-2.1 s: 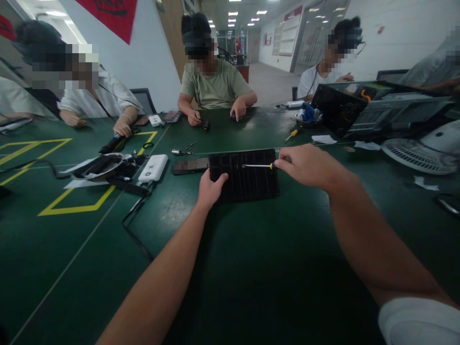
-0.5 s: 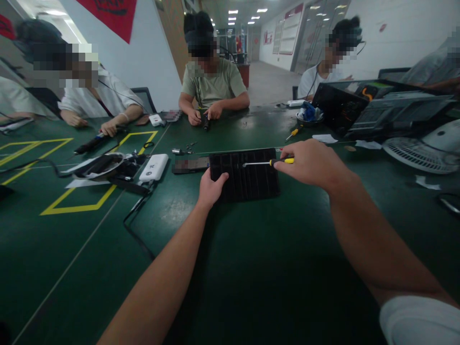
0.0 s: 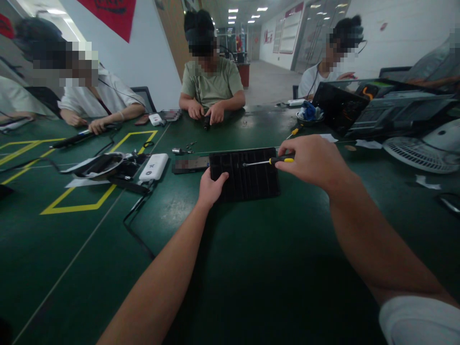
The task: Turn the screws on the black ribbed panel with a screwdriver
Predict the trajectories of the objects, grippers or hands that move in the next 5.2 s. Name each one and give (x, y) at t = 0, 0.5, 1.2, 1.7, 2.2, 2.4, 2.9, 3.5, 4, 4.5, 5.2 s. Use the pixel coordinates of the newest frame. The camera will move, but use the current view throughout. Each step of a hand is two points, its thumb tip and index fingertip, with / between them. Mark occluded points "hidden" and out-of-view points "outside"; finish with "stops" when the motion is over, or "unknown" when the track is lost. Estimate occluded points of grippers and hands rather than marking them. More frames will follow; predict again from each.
right hand: (277, 163)/(278, 158) (276, 162)/(282, 163) (278, 166)/(282, 163) stops

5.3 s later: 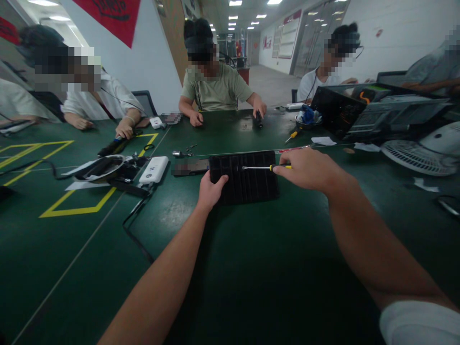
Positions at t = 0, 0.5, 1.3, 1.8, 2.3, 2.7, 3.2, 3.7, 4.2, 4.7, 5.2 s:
right hand: (274, 167)/(281, 168) (278, 170)/(281, 167) (275, 166)/(283, 170) (274, 169)/(278, 175) (272, 177)/(278, 175) (280, 167)/(286, 166) (284, 169)/(288, 169) (283, 165)/(285, 166) (277, 162)/(278, 164) (276, 161)/(277, 163) (281, 164)/(282, 164)

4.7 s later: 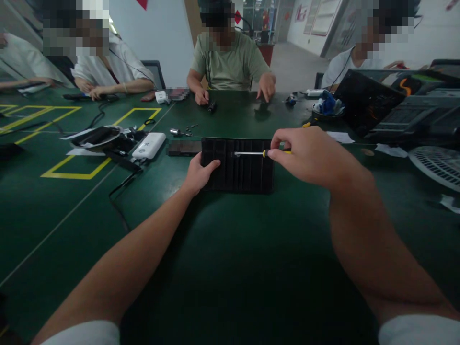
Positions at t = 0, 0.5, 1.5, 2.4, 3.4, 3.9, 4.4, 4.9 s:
right hand: (271, 153)/(272, 155) (276, 156)/(278, 157) (276, 156)/(278, 155) (272, 157)/(274, 156) (270, 159)/(272, 162) (271, 158)/(273, 161) (279, 168)/(276, 160) (273, 160)/(277, 157)

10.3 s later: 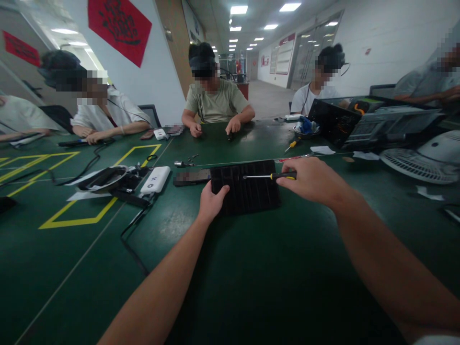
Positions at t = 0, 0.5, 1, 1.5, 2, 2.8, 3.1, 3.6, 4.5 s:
right hand: (279, 178)/(283, 177) (278, 178)/(283, 178) (278, 176)/(283, 179) (280, 181)/(283, 178) (278, 181)/(282, 179) (276, 176)/(283, 184) (277, 182)/(282, 179) (281, 177)/(285, 172) (285, 173)/(281, 168)

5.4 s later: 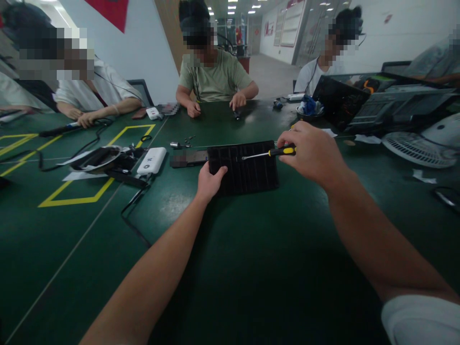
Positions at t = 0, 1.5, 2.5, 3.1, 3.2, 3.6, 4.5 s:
right hand: (281, 153)/(277, 148) (276, 154)/(282, 155) stops

